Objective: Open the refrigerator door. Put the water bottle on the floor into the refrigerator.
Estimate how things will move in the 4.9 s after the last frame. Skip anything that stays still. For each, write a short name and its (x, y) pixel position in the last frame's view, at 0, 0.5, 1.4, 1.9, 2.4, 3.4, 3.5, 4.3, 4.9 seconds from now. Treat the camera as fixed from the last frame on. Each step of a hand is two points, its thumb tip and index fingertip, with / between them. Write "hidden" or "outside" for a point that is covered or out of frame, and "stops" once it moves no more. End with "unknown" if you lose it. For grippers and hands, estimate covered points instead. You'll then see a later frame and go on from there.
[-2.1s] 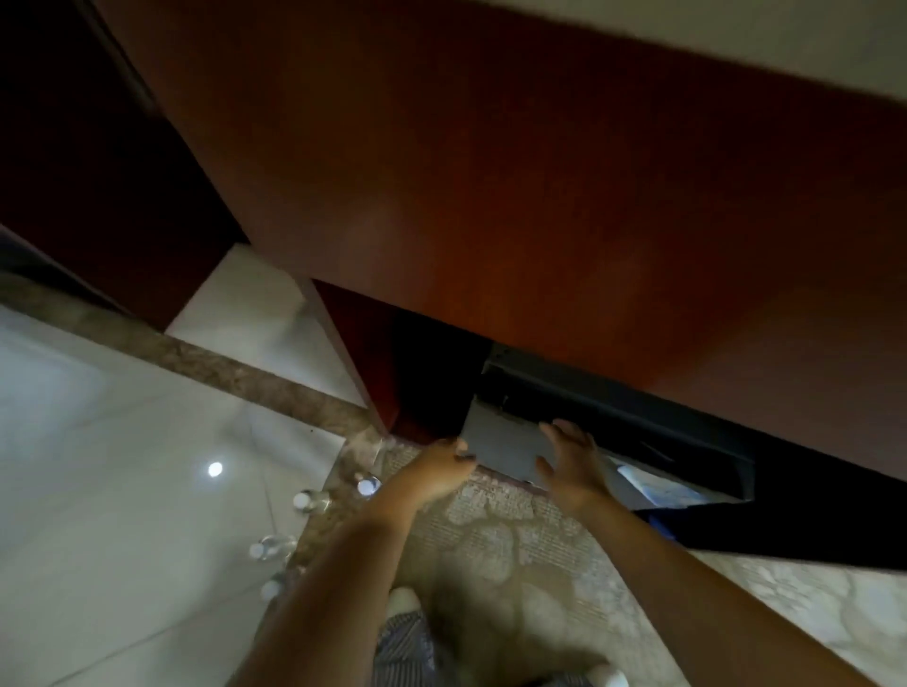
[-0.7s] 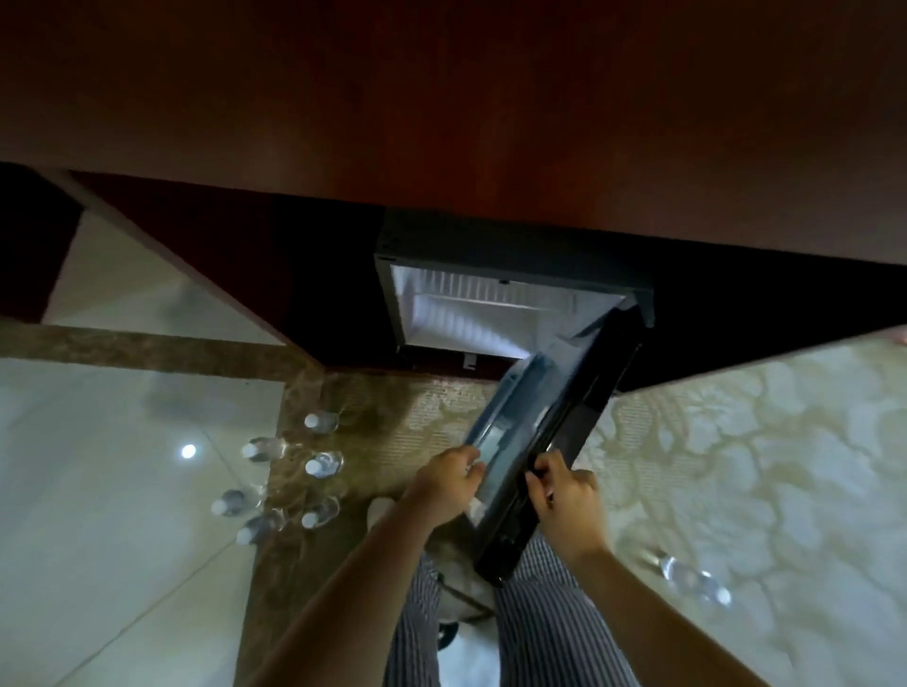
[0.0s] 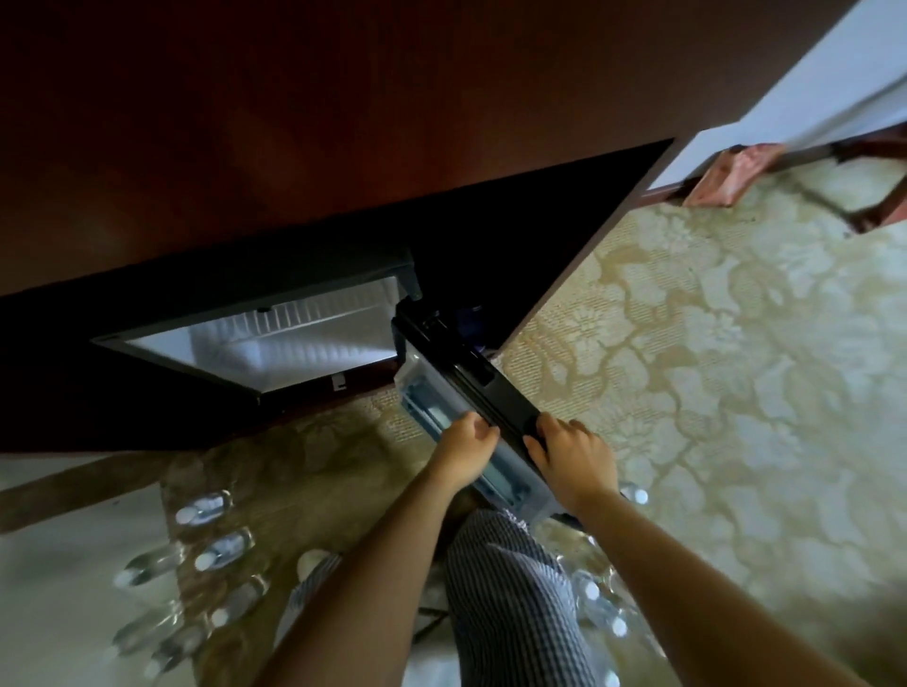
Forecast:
black mini refrigerator door: (475, 418) (538, 370) (412, 382) stops
clear water bottle with white cap: (204, 509) (204, 509) (204, 509) (204, 509) (204, 509) (204, 509) (204, 509) (211, 503) (228, 491)
left hand: (498, 425)/(489, 433) (537, 364)/(542, 376) (404, 399)/(404, 400) (306, 407)/(302, 421) (247, 489)/(240, 506) (171, 514)/(162, 507) (168, 511)/(159, 500) (200, 498)/(187, 478) (220, 470)/(201, 475)
right hand: (528, 428)/(541, 424) (584, 338)/(597, 334) (410, 392)/(412, 389) (311, 389)/(316, 385) (270, 471)/(269, 458) (207, 498)/(218, 498) (215, 495)/(226, 495) (256, 484)/(260, 481) (244, 477)/(221, 437)

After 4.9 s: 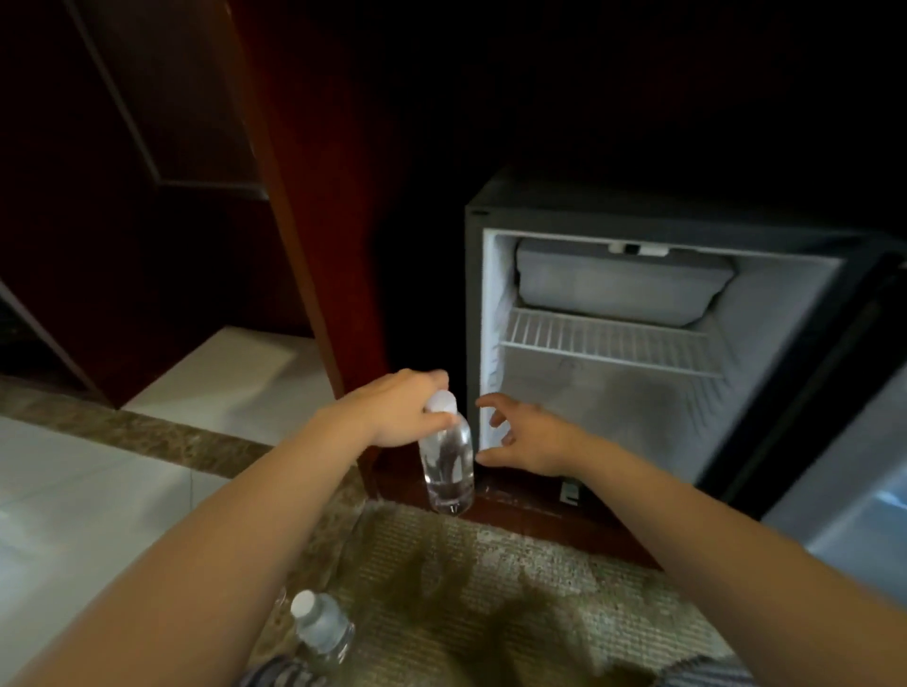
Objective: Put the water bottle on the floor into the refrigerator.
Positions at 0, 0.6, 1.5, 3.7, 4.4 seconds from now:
clear water bottle with white cap: (446, 456) (628, 396) (570, 413) (527, 351) (527, 351)
left hand: (461, 416)/(439, 406) (687, 341)/(643, 337) (552, 372)/(553, 404) (530, 393)/(532, 408) (335, 458)/(327, 481)
right hand: (471, 453)/(472, 395) (608, 402)/(617, 316) (559, 411)/(565, 370) (533, 385)/(539, 379) (376, 437)/(389, 444)

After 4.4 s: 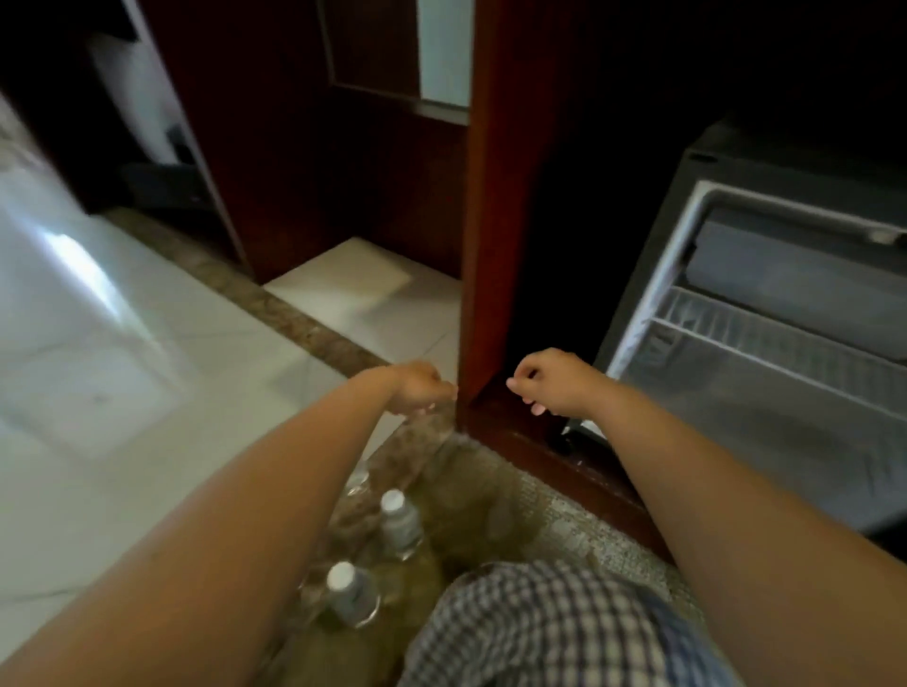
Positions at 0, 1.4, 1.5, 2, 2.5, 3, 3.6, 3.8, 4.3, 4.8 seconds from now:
clear water bottle with white cap: (401, 523) (386, 506) (389, 496) (447, 427) (666, 377) (792, 421) (713, 414) (685, 412) (661, 396) (657, 387)
left hand: (457, 386)/(441, 405) (386, 539)/(389, 506) (393, 530)/(393, 494) (477, 444)/(463, 416) (699, 395)/(666, 375) (839, 440)/(803, 411) (717, 420)/(695, 392) (675, 416)/(660, 396) (641, 391)/(638, 402) (637, 388)/(638, 396)
right hand: (503, 378)/(511, 389) (386, 481)/(389, 473) (383, 467)/(387, 457) (429, 366)/(446, 357) (672, 300)/(694, 282) (840, 341)/(830, 341) (718, 373)/(731, 365) (684, 382)/(697, 372) (661, 374)/(674, 364) (650, 369)/(668, 357)

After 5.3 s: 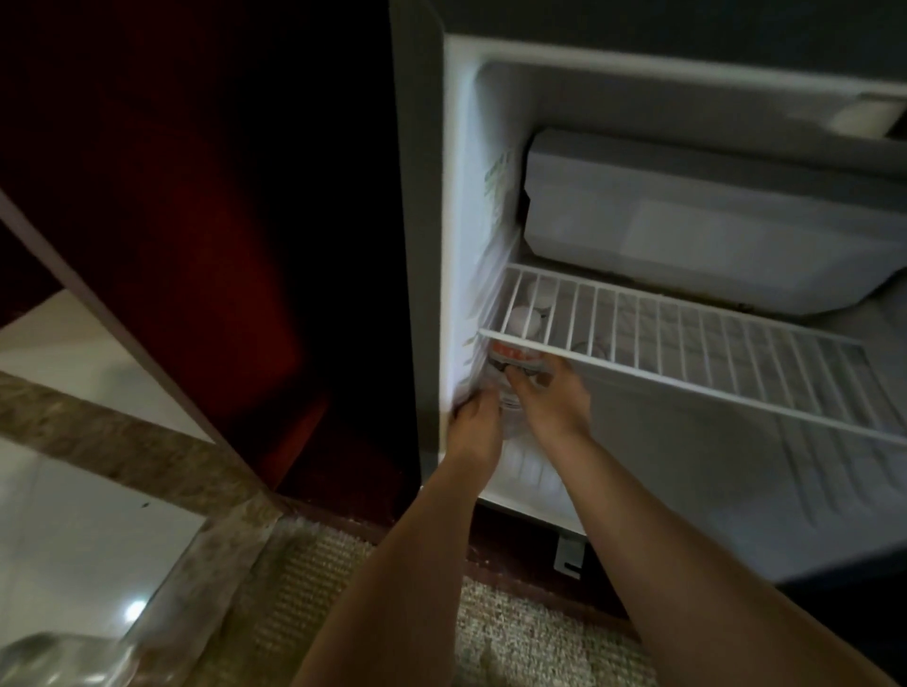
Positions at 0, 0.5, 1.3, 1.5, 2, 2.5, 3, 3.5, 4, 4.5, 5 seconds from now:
left hand: (499, 384)/(501, 386) (502, 393)/(516, 397) (467, 445)/(430, 459) (370, 476)/(335, 460) outside outside outside outside outside outside unknown
right hand: (511, 364)/(529, 357) (516, 380)/(527, 358) (496, 461)/(500, 468) (424, 462)/(438, 483) outside outside outside outside outside unknown

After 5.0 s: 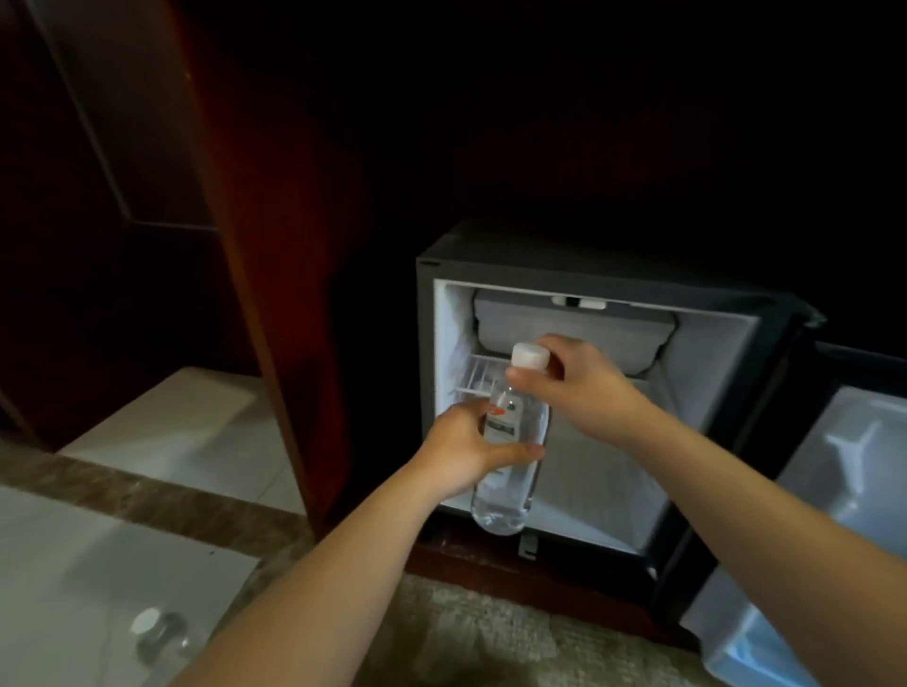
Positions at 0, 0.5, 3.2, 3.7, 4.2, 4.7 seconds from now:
clear water bottle with white cap: (512, 442) (527, 451) (517, 394) stops
left hand: (555, 449)/(516, 412) (540, 454)/(525, 429) (509, 446)/(518, 455) (459, 450)/(441, 463) (287, 490)/(277, 501) (101, 672)/(96, 682)
right hand: (503, 370)/(525, 373) (518, 406)/(529, 397) (523, 415)/(527, 415) (480, 443)/(486, 458) (302, 471)/(317, 481) (140, 627)/(152, 624)

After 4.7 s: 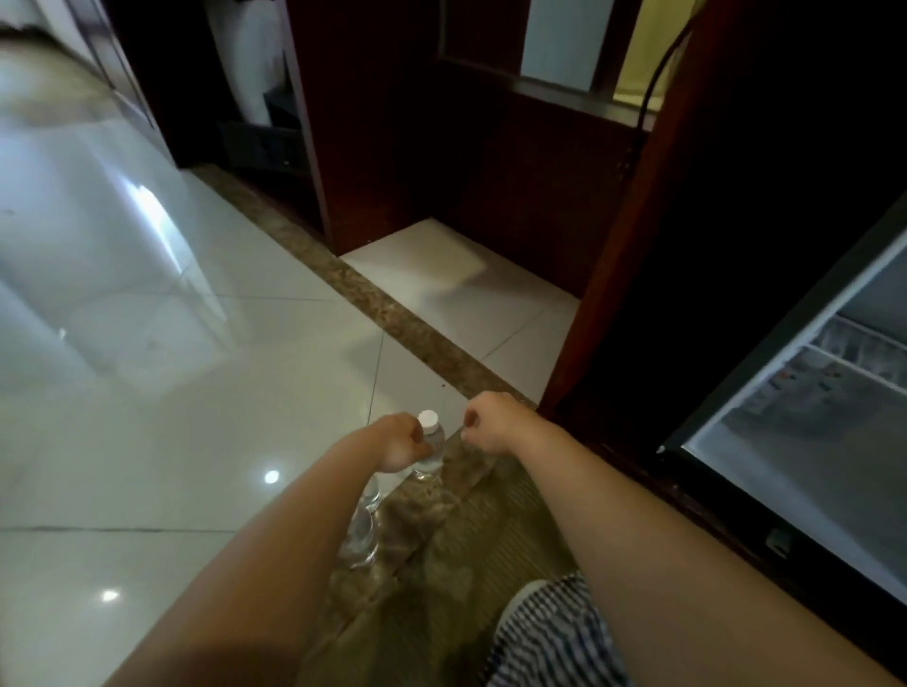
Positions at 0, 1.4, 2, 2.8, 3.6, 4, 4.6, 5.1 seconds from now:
clear water bottle with white cap: (428, 443) (473, 449) (717, 407) outside (852, 448) (859, 444) (858, 404) (872, 399)
left hand: (432, 448)/(419, 451) (489, 477)/(473, 440) (725, 437)/(705, 414) outside (811, 459)/(798, 442) (802, 433)/(803, 443) (794, 423)/(816, 421) (797, 425)/(808, 431)
right hand: (463, 430)/(462, 430) (466, 405)/(454, 403) (719, 333)/(704, 315) outside (836, 432)/(851, 417) (821, 436)/(844, 416) (817, 401)/(828, 406) (814, 425)/(830, 418)

